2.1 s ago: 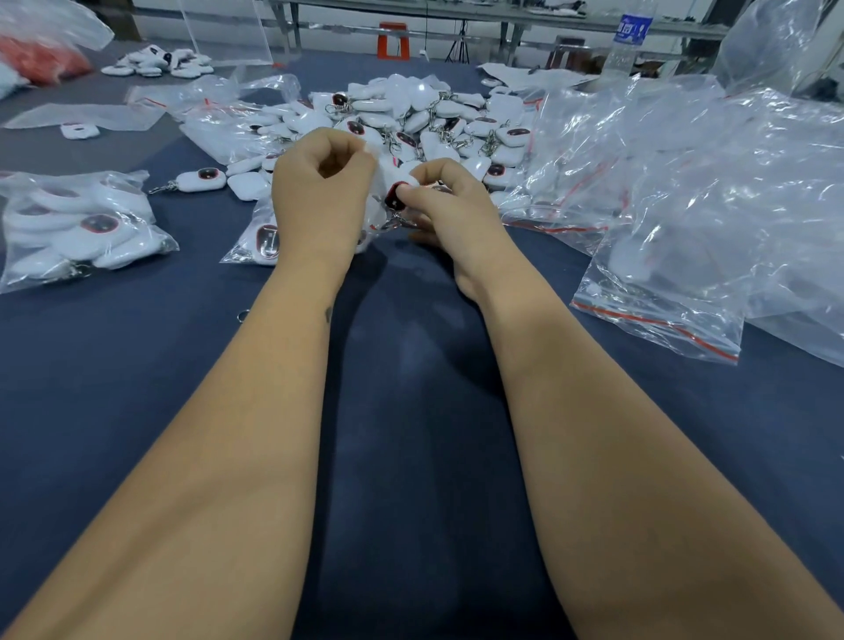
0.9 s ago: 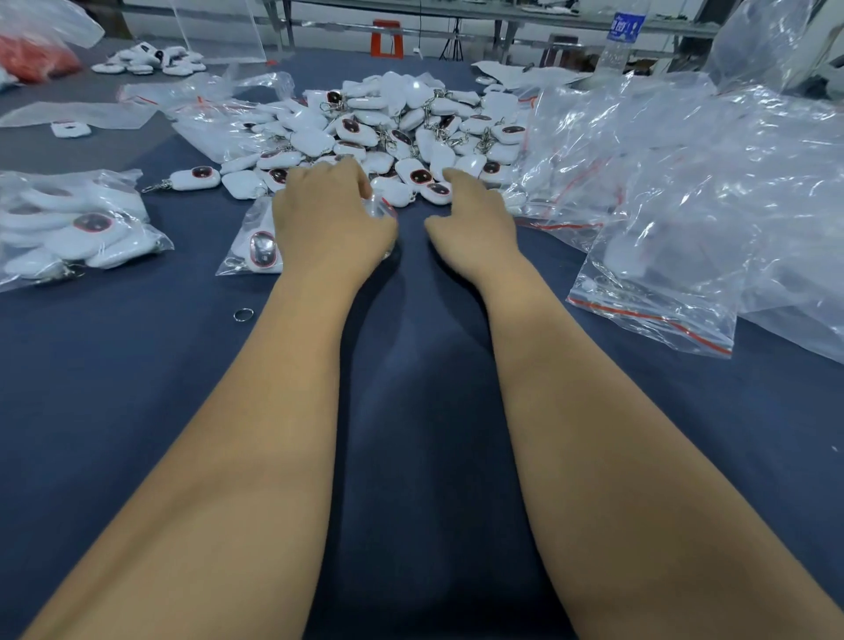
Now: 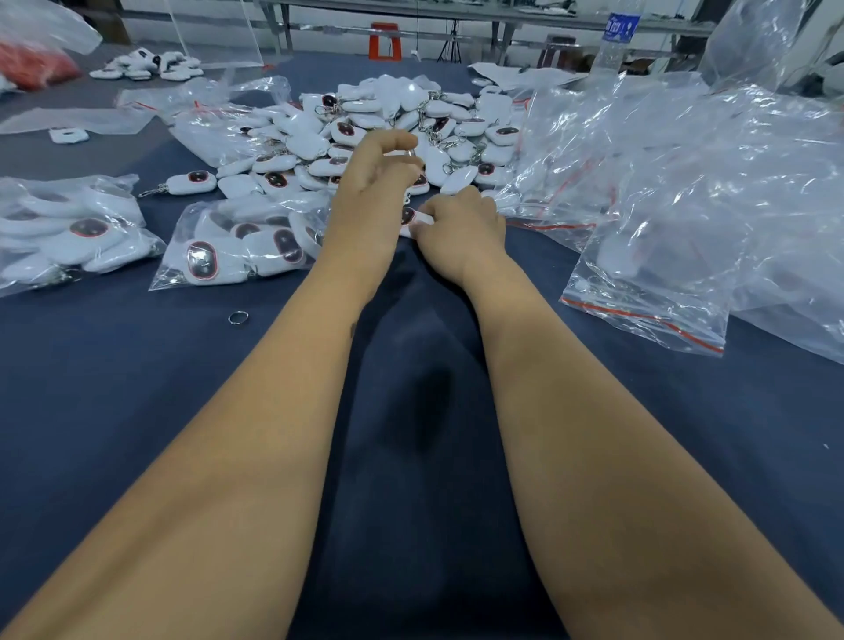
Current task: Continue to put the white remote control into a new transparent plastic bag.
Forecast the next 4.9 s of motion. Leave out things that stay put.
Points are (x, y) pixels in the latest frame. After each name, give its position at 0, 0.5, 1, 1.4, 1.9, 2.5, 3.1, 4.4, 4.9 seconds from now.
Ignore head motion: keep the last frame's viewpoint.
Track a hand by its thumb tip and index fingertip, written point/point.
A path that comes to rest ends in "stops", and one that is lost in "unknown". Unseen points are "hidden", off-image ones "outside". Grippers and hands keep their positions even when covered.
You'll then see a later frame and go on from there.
clear zip bag filled with white remotes: (244, 240) (244, 240) (244, 240) (244, 240) (244, 240) (244, 240) (237, 242) (352, 221) (414, 261)
white keychain remote: (415, 220) (388, 192) (393, 190) (396, 192) (401, 195) (401, 194) (423, 184) (372, 207) hidden
left hand: (409, 173)/(424, 146) (379, 186)/(394, 179) (387, 181)/(394, 150) (388, 184)/(404, 153) (393, 191)/(412, 160) (396, 197)/(415, 164) (348, 162)/(360, 143) (312, 166)/(328, 187) (405, 165)/(429, 202)
right hand: (416, 217)/(425, 224) (385, 207)/(391, 184) (393, 205)/(389, 196) (389, 205)/(389, 192) (403, 190)/(397, 192) (405, 187)/(392, 189) (421, 177)/(425, 187) (398, 175)/(376, 185) (420, 140)/(416, 135)

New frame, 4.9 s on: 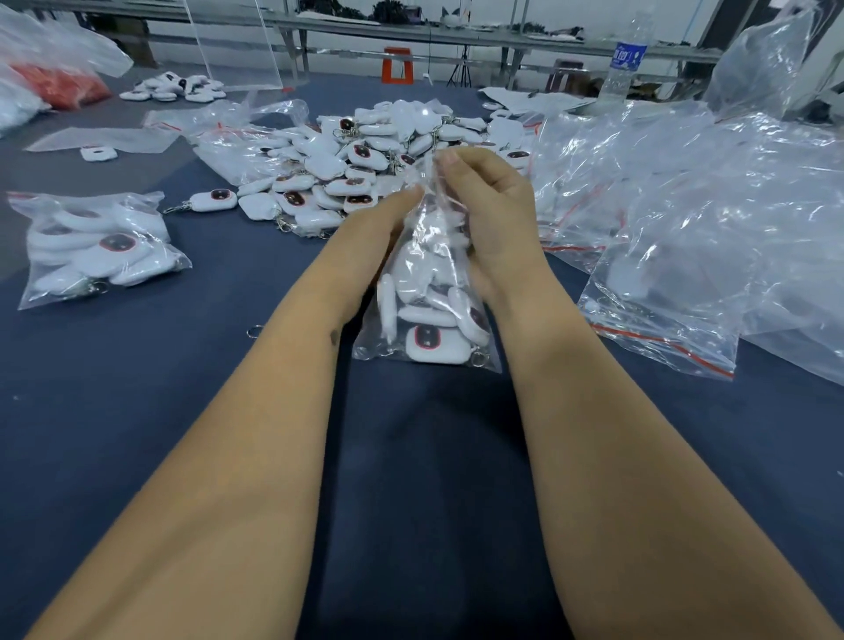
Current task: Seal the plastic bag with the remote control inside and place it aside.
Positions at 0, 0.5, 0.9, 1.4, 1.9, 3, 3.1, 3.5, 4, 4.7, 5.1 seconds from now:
clear zip bag filled with white remotes: (427, 280) (416, 255) (420, 260) (422, 261) (419, 262) (418, 267) (418, 266) (417, 273) (405, 267) (107, 247) (124, 217)
left hand: (421, 188)/(443, 223) (344, 161)/(397, 170) (351, 163)/(388, 175) (372, 182)/(374, 185) (362, 185)/(365, 187) (393, 192)/(399, 203) (394, 193)/(399, 202) (409, 208)/(388, 189) (345, 170)/(375, 190) (47, 135)/(59, 148) (198, 160)/(225, 133)
right hand: (436, 165)/(432, 160) (447, 185)/(455, 194) (464, 173)/(466, 185) (470, 188)/(478, 191) (460, 195)/(463, 194) (428, 200)/(430, 204) (421, 203)/(422, 206) (407, 210)/(412, 216) (396, 195)/(398, 201) (118, 269)/(104, 205) (243, 221)/(234, 176)

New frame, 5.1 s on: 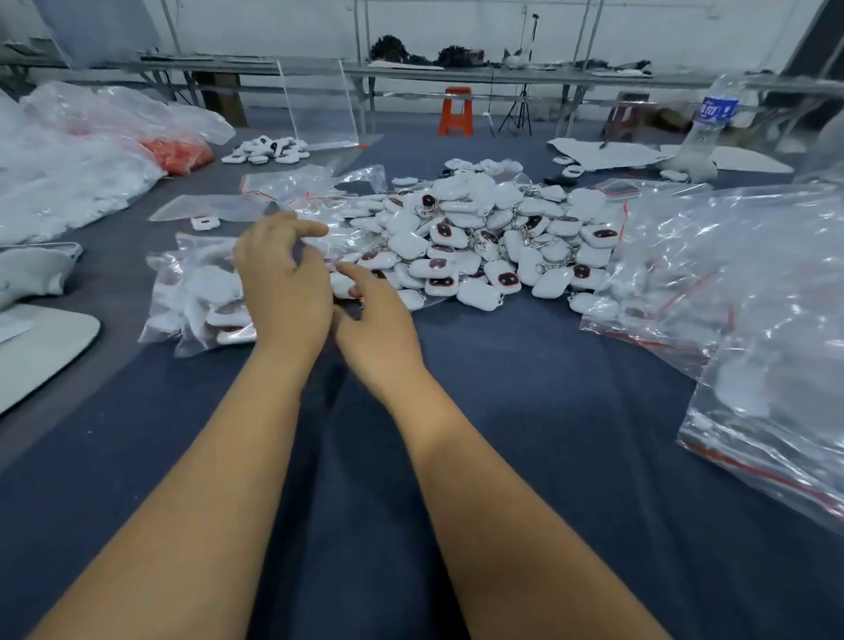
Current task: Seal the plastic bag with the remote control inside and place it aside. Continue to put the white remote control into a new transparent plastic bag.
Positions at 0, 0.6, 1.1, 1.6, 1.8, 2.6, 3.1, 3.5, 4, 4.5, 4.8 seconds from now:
clear zip bag with red seal: hidden (602, 303) (517, 282) (459, 262) (383, 255) (382, 299) stops
white keychain remote: hidden hidden hidden hidden hidden (537, 297) (522, 302) (512, 317) stops
left hand: (301, 259)/(326, 231) (510, 356)/(540, 296) (522, 302)/(504, 291) (441, 301)/(450, 293) (376, 300)/(372, 275) (503, 318)/(518, 314) (497, 301)/(514, 282) (496, 308)/(513, 293) (502, 327)/(523, 301) (494, 316)/(510, 291) (498, 320)/(515, 292)
right hand: (334, 313)/(329, 267) (604, 342)/(587, 323) (540, 295)/(536, 251) (549, 306)/(552, 255) (572, 325)/(583, 297) (530, 303)/(537, 286) (511, 309)/(502, 294) (507, 328)/(502, 293) (511, 335)/(501, 287) (504, 326)/(496, 284) (510, 312)/(498, 289)

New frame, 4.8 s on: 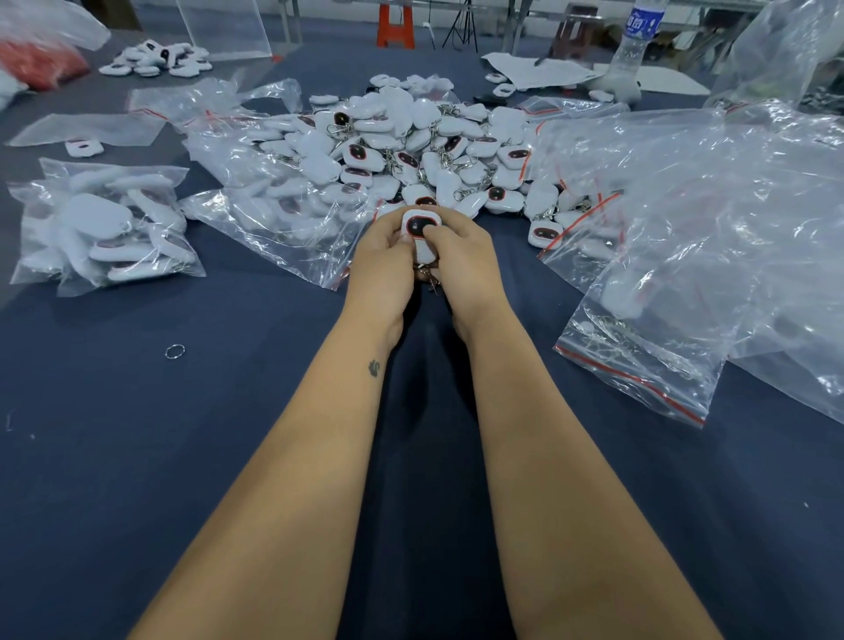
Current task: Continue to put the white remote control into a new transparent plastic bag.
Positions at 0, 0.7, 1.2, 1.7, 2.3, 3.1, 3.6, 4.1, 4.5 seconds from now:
clear zip bag with red seal: (283, 224) (283, 224) (283, 224) (257, 222) (287, 246) (286, 239) (282, 236) (297, 235) (297, 235)
white keychain remote: (422, 235) (417, 233) (420, 223) (446, 218) (403, 222) (338, 246) (293, 262) (305, 261) (305, 261)
left hand: (410, 244)/(426, 214) (407, 236)/(420, 217) (413, 224)/(428, 205) (339, 254)/(337, 192) (370, 237)/(360, 198) (341, 222)/(343, 198) (367, 225)/(365, 180) (447, 227)/(450, 197) (366, 245)/(378, 198)
right hand: (422, 235)/(409, 212) (423, 236)/(409, 219) (428, 227)/(419, 214) (446, 212)/(444, 206) (397, 236)/(405, 220) (420, 232)/(426, 204) (384, 262)/(392, 214) (413, 241)/(422, 223) (449, 236)/(428, 231)

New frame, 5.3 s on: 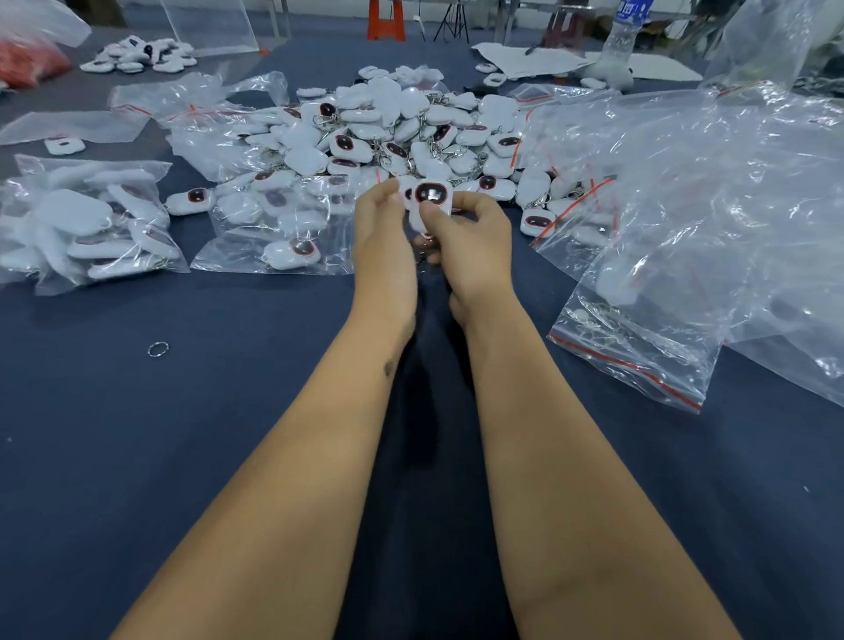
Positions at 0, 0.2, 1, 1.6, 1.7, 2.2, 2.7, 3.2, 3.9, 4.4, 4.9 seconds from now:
clear zip bag with red seal: (283, 227) (283, 227) (283, 227) (283, 227) (283, 227) (283, 227) (295, 224) (286, 234) (315, 230) (278, 231) (278, 231)
white keychain remote: (291, 253) (291, 253) (291, 253) (291, 253) (291, 253) (291, 253) (294, 252) (301, 252) (310, 251) (272, 253) (272, 253)
white keychain remote: (430, 205) (405, 210) (411, 219) (407, 222) (408, 222) (416, 217) (444, 198) (402, 197) hidden hidden hidden
white keychain remote: (538, 223) (538, 223) (538, 223) (538, 223) (538, 223) (538, 223) (538, 223) (538, 223) hidden hidden (428, 257)
left hand: (394, 205)/(406, 185) (399, 222)/(411, 196) (400, 217)/(409, 183) (407, 221)/(423, 195) (408, 218)/(423, 194) (408, 214)/(427, 195) (392, 245)/(372, 211) (359, 214)/(361, 198) (401, 239)/(403, 214) (393, 222)/(407, 174) (406, 221)/(393, 200)
right hand: (423, 210)/(437, 203) (407, 230)/(406, 207) (412, 226)/(402, 219) (413, 222)/(399, 218) (415, 222)/(398, 216) (420, 222)/(405, 224) (445, 192)/(450, 193) (406, 203)/(417, 204) (477, 213)/(488, 178) (472, 230)/(487, 212) (441, 223)/(447, 245)

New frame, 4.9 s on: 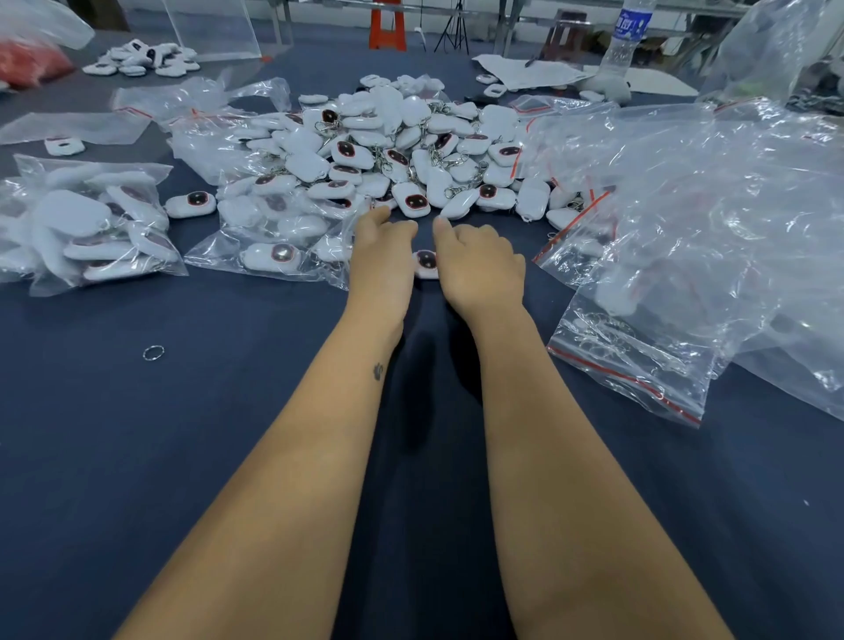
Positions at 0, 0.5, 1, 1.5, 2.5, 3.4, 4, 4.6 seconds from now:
white keychain remote: (427, 264) (419, 237) (402, 221) (407, 223) (411, 225) (405, 224) (398, 221) (429, 210)
left hand: (406, 228)/(393, 207) (396, 227)/(412, 218) (395, 217)/(410, 205) (406, 228)/(424, 206) (406, 228)/(422, 201) (402, 225)/(416, 219) (396, 218)/(408, 215) (365, 233)/(355, 216)
right hand: (441, 230)/(446, 252) (410, 231)/(426, 228) (394, 245)/(403, 201) (402, 237)/(403, 202) (416, 225)/(407, 211) (415, 221)/(402, 205) (403, 216)/(388, 204) (440, 204)/(433, 199)

